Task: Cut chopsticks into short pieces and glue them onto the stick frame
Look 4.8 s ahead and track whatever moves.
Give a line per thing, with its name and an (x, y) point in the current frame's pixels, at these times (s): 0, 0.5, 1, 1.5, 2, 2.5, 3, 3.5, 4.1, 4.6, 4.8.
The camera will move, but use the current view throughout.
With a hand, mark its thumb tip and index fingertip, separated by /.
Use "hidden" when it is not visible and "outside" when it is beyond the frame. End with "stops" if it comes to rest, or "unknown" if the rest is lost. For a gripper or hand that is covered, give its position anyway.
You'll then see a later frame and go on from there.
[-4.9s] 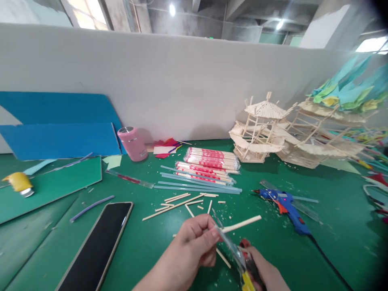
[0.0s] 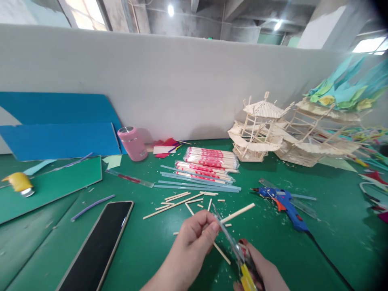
red and yellow handled scissors: hidden hidden hidden (244, 233) (234, 227) stops
wooden chopstick: (236, 213) (239, 215) (212, 189) (261, 234) (262, 219) (267, 219) (270, 220) (268, 216) (268, 216) (267, 217) (264, 212)
left hand: (222, 221)/(220, 236) (224, 222)/(220, 237) (201, 205)/(204, 217) (236, 234)/(241, 240) (238, 233)/(248, 233) (246, 229)/(259, 238) (248, 229)/(258, 244) (247, 227)/(256, 241) (249, 227)/(256, 238) (249, 226)/(258, 237) (248, 224)/(256, 233)

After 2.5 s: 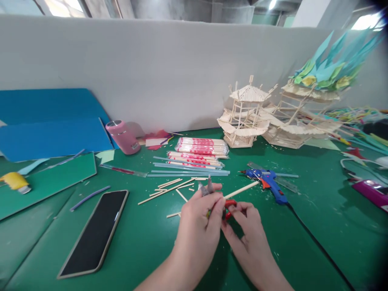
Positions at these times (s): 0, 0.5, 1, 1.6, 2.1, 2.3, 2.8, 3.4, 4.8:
red and yellow handled scissors: (221, 206) (221, 207) (220, 205) (222, 206) (222, 207) (221, 205) (246, 206) (244, 211) (244, 211)
wooden chopstick: (240, 191) (242, 191) (242, 189) (242, 189) (241, 189) (238, 185) (216, 174) (215, 219) (214, 193)
left hand: (223, 201)/(234, 208) (224, 201)/(233, 212) (223, 200)/(231, 210) (225, 200)/(232, 208) (225, 199)/(233, 207) (225, 197)/(232, 205) (206, 185)/(210, 189) (207, 218)/(211, 231) (181, 203)/(187, 201)
right hand: (226, 221)/(223, 213) (220, 214)/(219, 213) (220, 218)/(218, 216) (221, 216)/(217, 212) (221, 218)/(218, 217) (221, 219)/(217, 215) (263, 207)/(255, 212) (223, 223)/(213, 206) (219, 195)/(213, 193)

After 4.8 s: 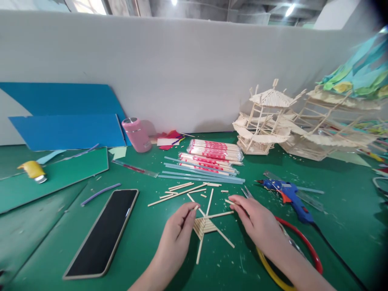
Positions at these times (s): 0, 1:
left hand: (196, 210)/(201, 207) (208, 229)/(216, 233)
right hand: (236, 205)/(229, 201) (213, 236)/(205, 231)

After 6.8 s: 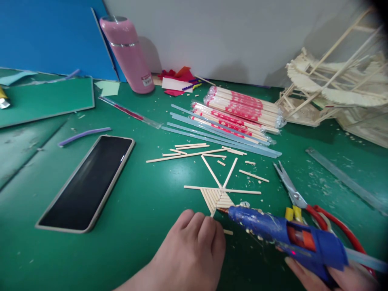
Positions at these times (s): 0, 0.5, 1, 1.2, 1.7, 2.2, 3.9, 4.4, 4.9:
blue hot glue gun: hidden hidden hidden (338, 194) (332, 193) (333, 193) hidden hidden (353, 191)
short chopstick piece: (227, 232) (227, 232) (229, 226) (230, 221) (236, 216) (234, 212) (223, 206) (223, 205) (227, 205)
left hand: (222, 239)/(218, 237) (222, 238)/(219, 235) (215, 229)/(221, 231) (218, 225)/(223, 225) (230, 225)/(231, 215) (226, 221)/(227, 214) (212, 209)/(215, 213) (212, 210)/(216, 213) (219, 221)/(222, 222)

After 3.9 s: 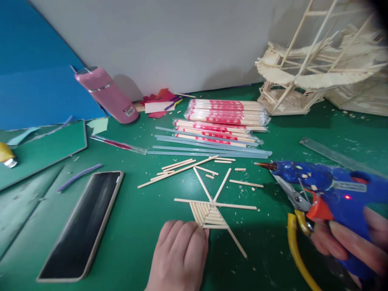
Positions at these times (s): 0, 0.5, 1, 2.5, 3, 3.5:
short chopstick piece: (215, 227) (215, 226) (219, 226) (219, 225) (222, 222) (223, 222)
left hand: (203, 233)/(208, 237) (203, 234)/(209, 237) (211, 247)/(216, 246) (209, 254)/(220, 236) (212, 248)/(221, 236) (210, 248)/(221, 234)

